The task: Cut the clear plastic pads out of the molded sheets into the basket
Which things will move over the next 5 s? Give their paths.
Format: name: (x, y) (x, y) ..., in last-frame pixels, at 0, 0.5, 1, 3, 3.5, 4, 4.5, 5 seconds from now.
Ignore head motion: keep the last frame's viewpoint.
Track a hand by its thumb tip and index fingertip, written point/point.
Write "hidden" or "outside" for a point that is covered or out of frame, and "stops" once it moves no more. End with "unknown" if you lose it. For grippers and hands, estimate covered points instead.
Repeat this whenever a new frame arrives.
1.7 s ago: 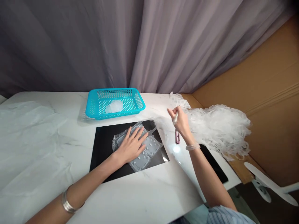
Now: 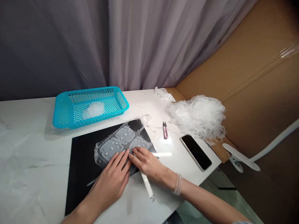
white craft knife: (144, 178) (208, 132) (176, 141) (169, 150) (147, 143) (162, 123) (136, 147) (134, 153)
small clear molded sheet: (122, 145) (121, 147) (111, 147) (111, 147) (122, 151) (121, 151) (118, 151) (115, 152)
clear plastic pad: (139, 145) (179, 125) (145, 146) (79, 94) hidden hidden hidden hidden
left hand: (128, 171)/(133, 157) (127, 165)/(134, 158) (134, 146)/(139, 144) (88, 104)/(81, 90) (124, 153)/(129, 141) (127, 155)/(128, 141) (122, 162)/(120, 147) (122, 162)/(121, 148)
right hand: (132, 161)/(126, 157) (191, 123)/(189, 118) (163, 135)/(159, 130) (153, 137)/(163, 143) (145, 139)/(146, 138) (157, 113)/(157, 117) (120, 145)/(118, 145) (120, 147)/(117, 151)

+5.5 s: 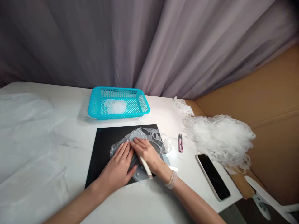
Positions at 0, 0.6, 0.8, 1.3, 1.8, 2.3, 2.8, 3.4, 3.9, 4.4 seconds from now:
white craft knife: (144, 164) (195, 134) (190, 144) (171, 153) (164, 160) (200, 173) (198, 171) (200, 166) (195, 168) (194, 160)
small clear molded sheet: (139, 149) (145, 153) (158, 165) stops
clear plastic pad: (138, 136) (167, 128) (156, 133) (138, 149) (137, 151) (144, 149) (144, 150) (157, 137) (146, 143) (117, 93)
left hand: (135, 163)/(133, 147) (136, 158)/(135, 145) (142, 131)/(145, 134) (148, 146)/(146, 141) (151, 148)/(148, 144) (157, 143)/(156, 141) (152, 138)/(152, 136) (144, 133)/(149, 130) (138, 129)/(155, 133) (124, 101)/(125, 93)
right hand: (133, 151)/(127, 143) (182, 126)/(179, 123) (167, 135)/(161, 131) (153, 146)/(161, 147) (154, 146)/(158, 152) (166, 145)/(183, 155) (164, 146)/(181, 156) (171, 140)/(186, 154) (167, 144)/(182, 155) (178, 139)/(174, 147)

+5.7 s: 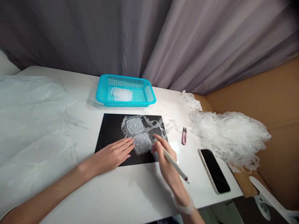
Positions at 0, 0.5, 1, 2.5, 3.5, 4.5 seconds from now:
white craft knife: (171, 161) (148, 165) (143, 174) (138, 176) (220, 157) (267, 197)
small clear molded sheet: (143, 133) (139, 132) (138, 132) (142, 131) (149, 150) (149, 150)
clear plastic pad: (143, 143) (143, 143) (143, 143) (142, 139) (186, 144) (160, 144)
left hand: (130, 154)/(135, 146) (129, 156)/(133, 146) (127, 153)/(132, 149) (130, 159)/(135, 148) (151, 143)/(152, 141) (147, 125)/(164, 132)
right hand: (160, 141)/(155, 136) (137, 149)/(133, 149) (137, 154)/(130, 155) (137, 153)/(128, 142) (210, 142)/(207, 136) outside/(208, 161)

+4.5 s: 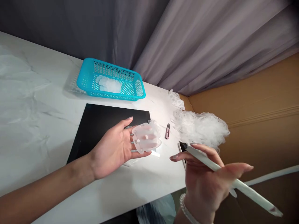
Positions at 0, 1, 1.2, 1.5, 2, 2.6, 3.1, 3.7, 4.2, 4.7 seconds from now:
white craft knife: (227, 176) (176, 164) (190, 164) (168, 160) (163, 170) (171, 137) (153, 130) (153, 132) (142, 139) (144, 146)
small clear molded sheet: (135, 143) (135, 143) (135, 143) (135, 143) (139, 143) (142, 135) (136, 131) (134, 132) stops
clear plastic pad: (146, 137) (137, 132) (113, 88) (110, 79) hidden hidden hidden hidden hidden hidden
clear plastic pad: (120, 119) (120, 119) (120, 119) (120, 119) (131, 147) (138, 127) (131, 121) stops
left hand: (136, 117)/(152, 126) (142, 132)/(145, 126) (118, 87)/(119, 80) (126, 101)/(129, 84) (131, 165)/(138, 151) (135, 114)/(138, 113) (132, 143)/(130, 130) (128, 142)/(128, 129) stops
right hand: (253, 167)/(188, 151) (155, 140)/(163, 153) (176, 135)/(170, 142) (155, 146)/(160, 151) (153, 154)/(156, 160) (158, 125)/(164, 131) (145, 119)/(143, 112) (139, 124)/(136, 122) (130, 130)/(124, 128) (132, 134)/(126, 134)

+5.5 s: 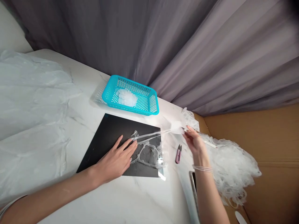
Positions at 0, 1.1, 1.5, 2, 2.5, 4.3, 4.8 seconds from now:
white craft knife: (200, 137) (218, 185) (228, 196) (191, 164) (163, 189) (238, 180) (148, 155)
small clear molded sheet: (146, 151) (162, 167) (162, 167) (162, 167) (162, 167) hidden hidden
clear plastic pad: (177, 128) (174, 146) (151, 152) (152, 153) (147, 146) hidden hidden
left hand: (133, 158)/(139, 147) (151, 139)/(157, 138) (149, 136)/(161, 144) (149, 138)/(162, 147) (150, 147)/(153, 143) unknown
right hand: (185, 130)/(184, 128) (193, 160)/(188, 150) (231, 171)/(190, 158) (165, 153)/(161, 154) (152, 167)/(146, 161) (241, 186)/(245, 174) (146, 154)/(143, 153)

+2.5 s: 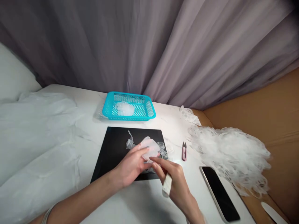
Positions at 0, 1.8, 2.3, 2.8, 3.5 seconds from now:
white craft knife: (168, 183) (246, 164) (151, 155) (59, 144) (179, 103)
long clear molded sheet: hidden hidden (62, 161) (43, 158) (150, 145)
right hand: (155, 164)/(149, 161) (250, 170)/(251, 157) (149, 155)/(147, 155) (36, 161)/(53, 160) (165, 131)/(152, 114)

